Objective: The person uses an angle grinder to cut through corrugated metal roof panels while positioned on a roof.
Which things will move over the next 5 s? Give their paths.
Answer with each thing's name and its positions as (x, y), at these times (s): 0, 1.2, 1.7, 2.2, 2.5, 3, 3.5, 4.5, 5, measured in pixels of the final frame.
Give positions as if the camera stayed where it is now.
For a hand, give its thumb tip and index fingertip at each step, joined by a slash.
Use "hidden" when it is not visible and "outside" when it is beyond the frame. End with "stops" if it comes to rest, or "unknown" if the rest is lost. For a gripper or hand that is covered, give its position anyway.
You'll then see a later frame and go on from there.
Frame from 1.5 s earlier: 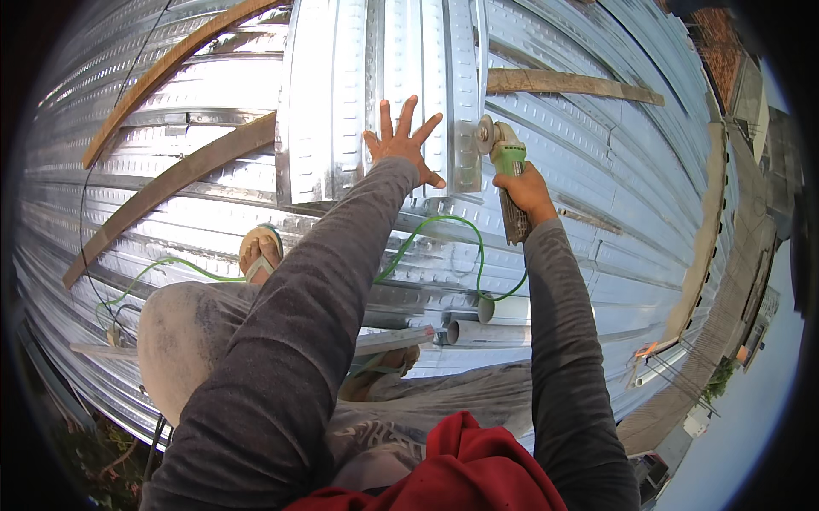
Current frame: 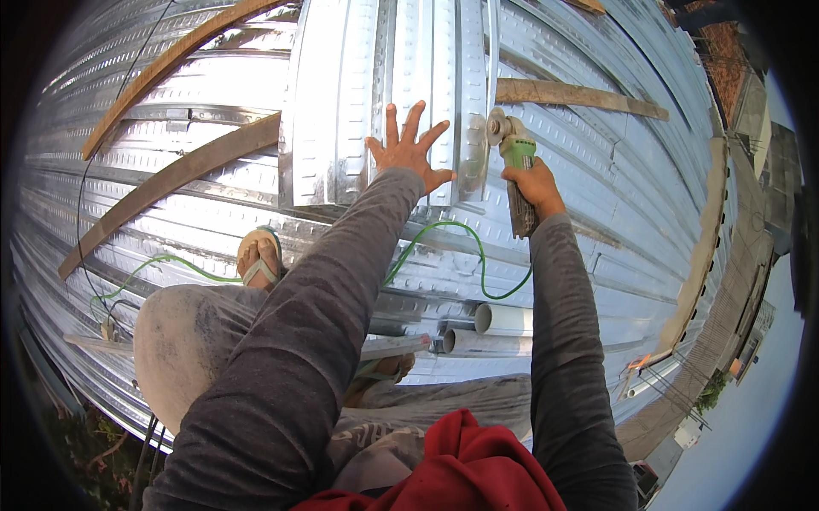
green angle grinder: (518, 158) (518, 161) (517, 166) (518, 163) (517, 169) (517, 174) (517, 180) (517, 177) (516, 190)
right hand: (505, 175)/(520, 168) (505, 175)/(520, 168) (505, 183)/(516, 175) (505, 180)/(518, 172) (504, 185)/(519, 178) (505, 192)/(518, 183) (505, 196)/(518, 188) (503, 195)/(516, 187) (505, 206)/(514, 198)

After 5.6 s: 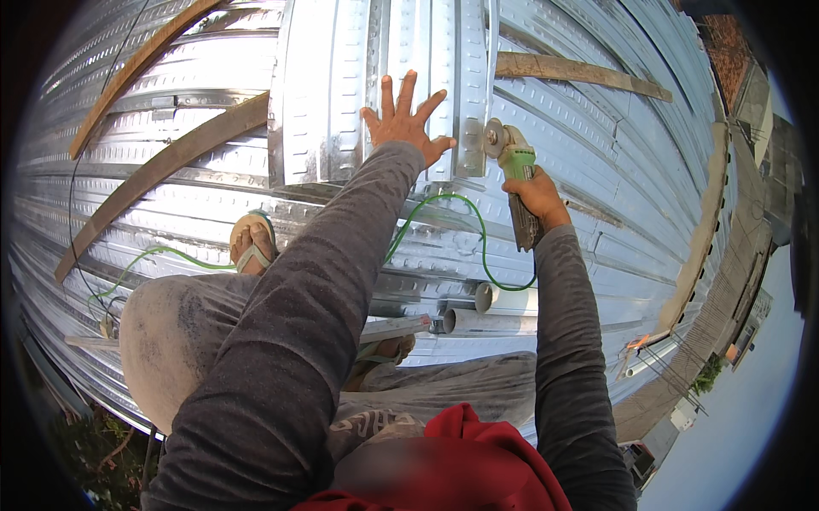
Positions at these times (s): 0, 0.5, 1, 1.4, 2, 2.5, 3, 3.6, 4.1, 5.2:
green angle grinder: (518, 169) (518, 168) (518, 170) (519, 175) (519, 181) (519, 186) (519, 191) (513, 195) (517, 194) (510, 205)
right hand: (507, 185)/(517, 177) (506, 187)/(515, 176) (505, 188)/(515, 179) (506, 192)/(515, 182) (506, 197)/(516, 187) (507, 203)/(516, 194) (507, 207)/(517, 197) (502, 212)/(513, 202) (506, 210)/(516, 200) (498, 222)/(510, 212)

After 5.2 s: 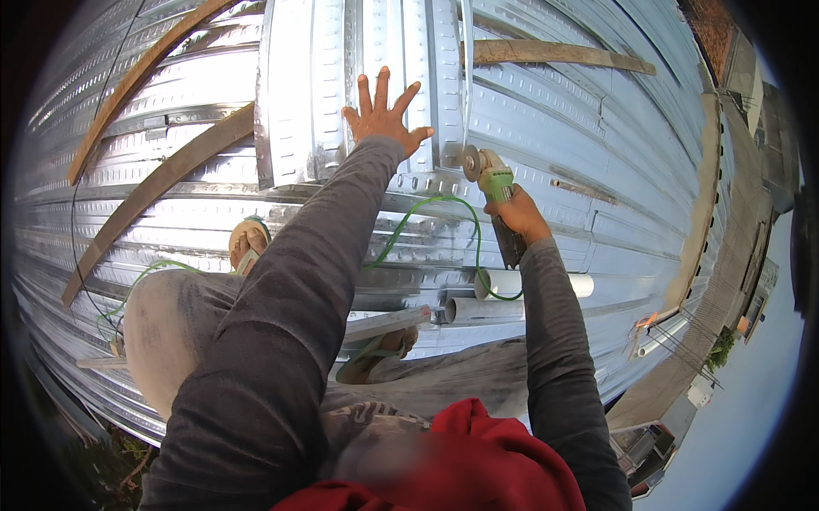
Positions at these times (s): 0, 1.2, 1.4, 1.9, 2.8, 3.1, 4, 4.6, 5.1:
green angle grinder: (498, 190) (500, 185) (501, 186) (529, 221) (583, 239) (594, 268) (589, 306) (580, 283) (498, 250)
thin metal strip: (468, 31) (468, 31) (468, 31) (468, 31) (468, 31) (468, 31) (504, 47) (575, 83) (575, 83)
right hand: (487, 208)/(499, 197) (489, 203)/(501, 193) (489, 203)/(500, 193) (520, 222)/(516, 219) (586, 234)/(572, 228) (600, 254)/(585, 246) (595, 302)/(582, 293) (581, 277)/(575, 269) (493, 246)/(487, 239)

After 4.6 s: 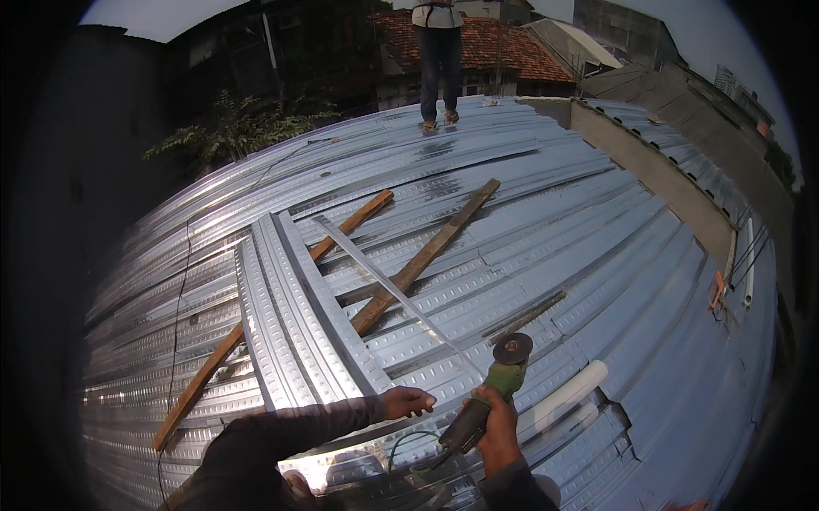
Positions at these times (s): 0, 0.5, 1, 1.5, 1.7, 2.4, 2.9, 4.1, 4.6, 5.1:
green angle grinder: (494, 391) (417, 419) (410, 429) (364, 375) (435, 374) hidden hidden hidden hidden hidden
left hand: (430, 397)/(430, 399) (392, 451)/(404, 451) (379, 442)/(395, 447) (358, 401)/(359, 408) (423, 372)/(401, 414) unknown
right hand: (482, 388)/(485, 387) (403, 417)/(412, 417) (395, 425)/(401, 427) (400, 484)/(423, 482) outside unknown

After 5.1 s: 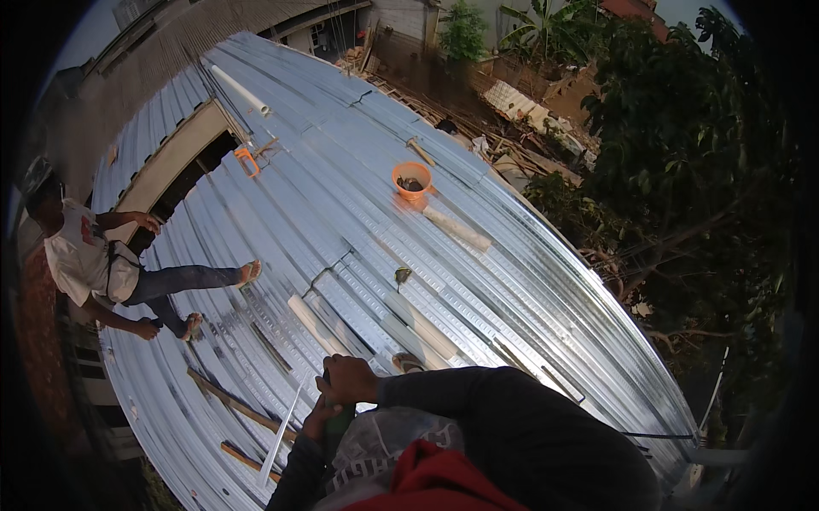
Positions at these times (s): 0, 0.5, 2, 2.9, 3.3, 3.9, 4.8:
green angle grinder: (337, 411) (339, 405) (385, 424) (402, 415) (402, 411) (398, 417) (403, 398)
left hand: (338, 408)/(339, 387) (342, 401)/(344, 384) (383, 413)/(379, 404) (403, 419)/(396, 410) (397, 409)/(397, 403) (385, 404)/(382, 398) (401, 397)/(387, 391)
right hand: (319, 382)/(332, 371) (326, 379)/(334, 366) (373, 394)/(381, 396) (382, 389)/(390, 391) (382, 383)/(391, 386) (381, 382)/(385, 385) (371, 378)/(384, 380)

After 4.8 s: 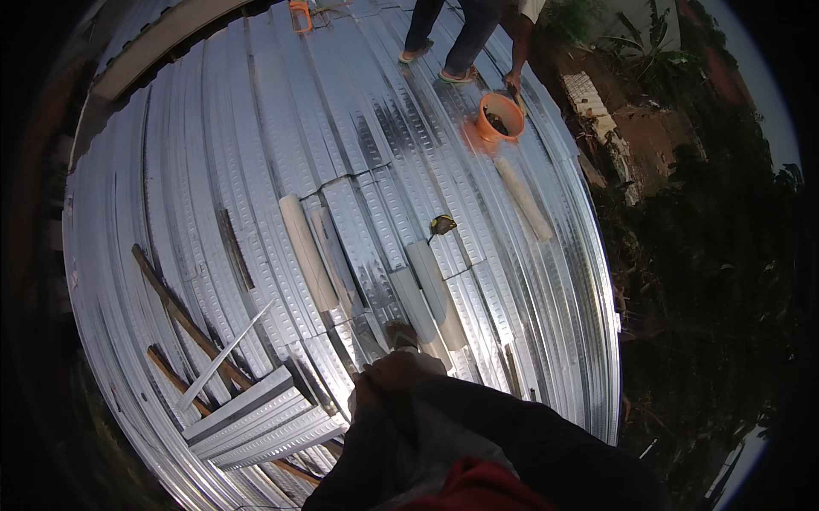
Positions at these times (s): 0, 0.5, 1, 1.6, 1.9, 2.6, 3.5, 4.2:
green angle grinder: (390, 399) (364, 391) outside (434, 469) (471, 408) (606, 263) (638, 209) (681, 223)
left hand: (382, 386)/(365, 369) (391, 390)/(375, 347) (427, 479)/(422, 445) (449, 461)/(430, 406) (474, 411)/(467, 353) (614, 259)/(584, 240) (638, 204)/(609, 205) (676, 217)/(647, 208)
right hand: (362, 373)/(377, 376) (377, 356)/(398, 338) (436, 478)/(423, 461) (495, 422)/(498, 384) (556, 341)/(531, 334) (654, 197)/(633, 211) (671, 213)/(661, 205) (697, 212)/(690, 188)

